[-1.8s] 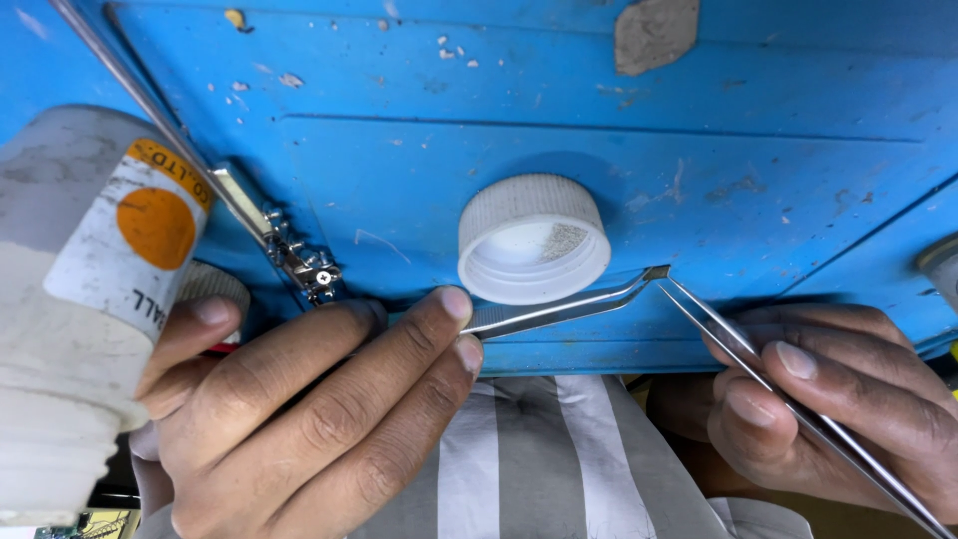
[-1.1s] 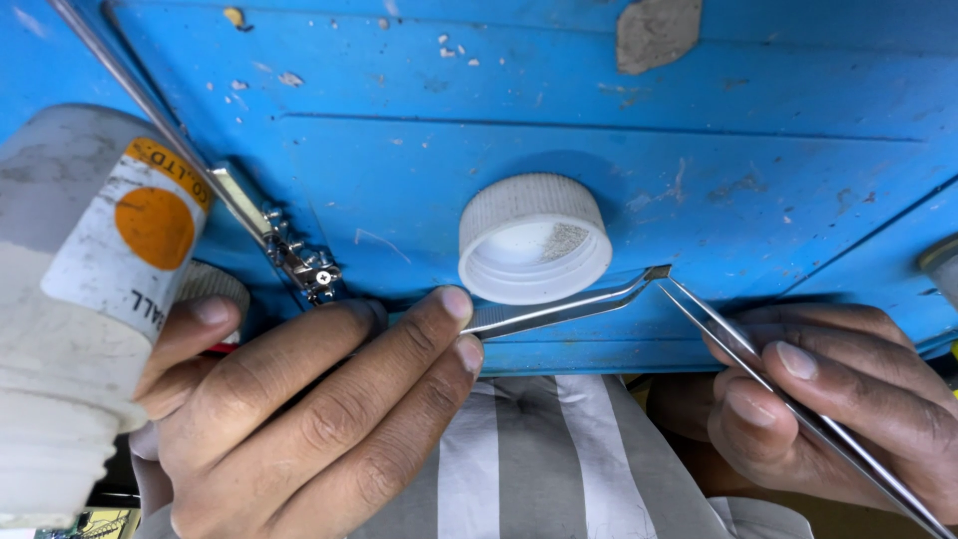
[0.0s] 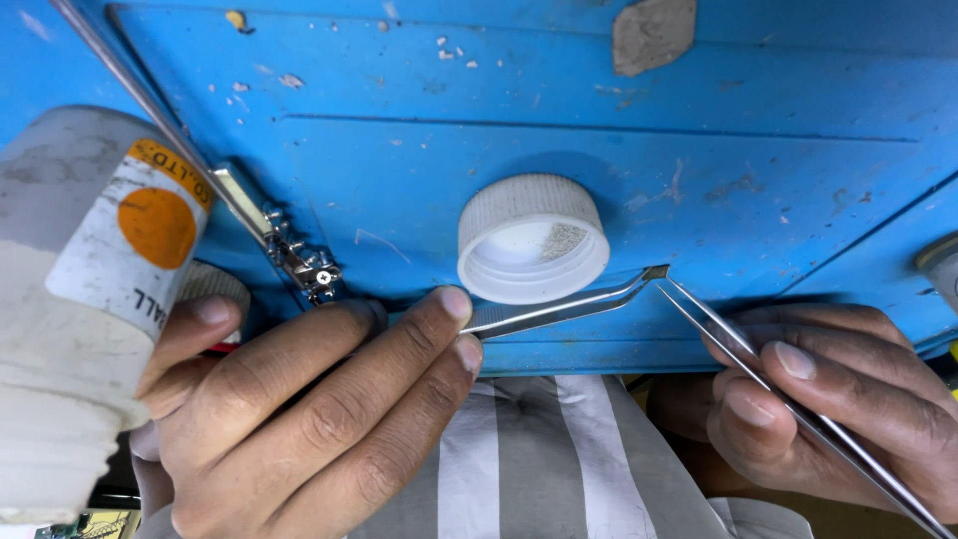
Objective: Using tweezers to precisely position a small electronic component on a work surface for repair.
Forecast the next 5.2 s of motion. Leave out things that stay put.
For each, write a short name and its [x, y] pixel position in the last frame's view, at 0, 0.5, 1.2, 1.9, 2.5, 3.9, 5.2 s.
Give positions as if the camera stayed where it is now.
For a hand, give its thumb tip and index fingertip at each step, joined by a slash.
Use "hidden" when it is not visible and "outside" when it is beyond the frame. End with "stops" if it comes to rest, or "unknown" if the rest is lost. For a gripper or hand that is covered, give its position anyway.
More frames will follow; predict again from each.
straight metal tweezers: [802, 412] [802, 410] [803, 412] [809, 430] [811, 464] [795, 521] [741, 489]
bent-tip metal tweezers: [515, 319] [515, 318] [515, 319] [518, 320] [525, 321] [525, 353] [511, 359]
left hand: [403, 369]/[457, 355] [408, 357]/[461, 358] [408, 357]/[461, 358] [400, 365]/[456, 353] [414, 376]/[469, 351] [452, 425]/[459, 374] [437, 416]/[445, 357]
right hand: [739, 375]/[785, 346] [735, 376]/[785, 344] [737, 377]/[786, 346] [742, 400]/[788, 371] [792, 460]/[794, 427] [720, 497]/[738, 469] [675, 471]/[680, 431]

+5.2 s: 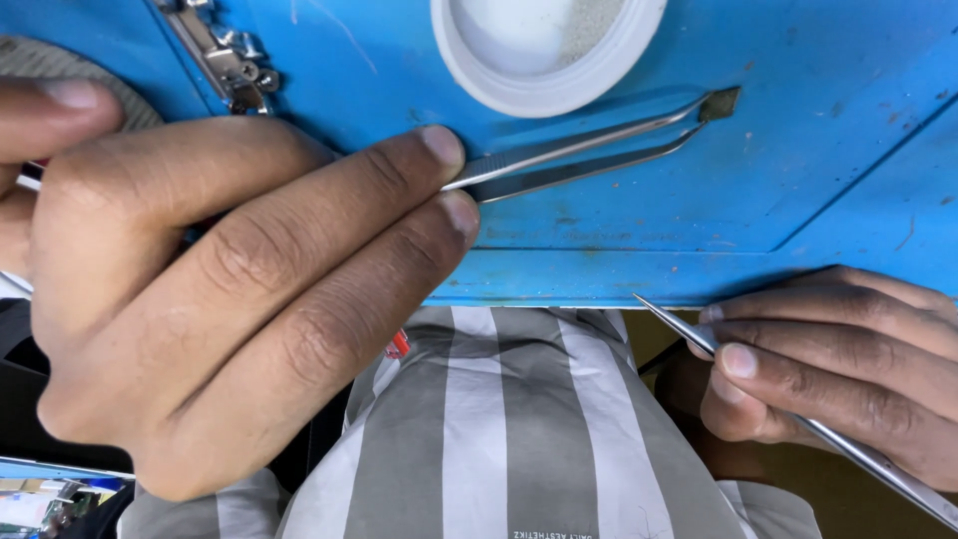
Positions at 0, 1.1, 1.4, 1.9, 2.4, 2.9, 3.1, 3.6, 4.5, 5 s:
straight metal tweezers: [793, 413] [792, 413] [791, 415] [795, 421] [843, 443] [909, 403] [954, 348] [900, 317] [881, 298] [884, 293]
bent-tip metal tweezers: [512, 172] [515, 184] [511, 189] [510, 193] [516, 185] [503, 179] [505, 151] [526, 158] [518, 159] [515, 160]
left hand: [410, 230]/[427, 186] [455, 260]/[467, 199] [460, 262]/[475, 195] [472, 244]/[484, 181] [446, 243]/[457, 202] [413, 247]/[448, 216] [343, 209]/[431, 195] [397, 209]/[459, 203] [424, 194]/[445, 214] [403, 191]/[437, 214]
right hand: [709, 403]/[718, 347] [707, 388]/[708, 334] [706, 386]/[708, 337] [709, 406]/[714, 345] [746, 420]/[769, 369] [851, 389]/[830, 332] [907, 331]/[957, 282] [820, 284]/[883, 250] [815, 264]/[863, 220] [813, 266]/[870, 227]

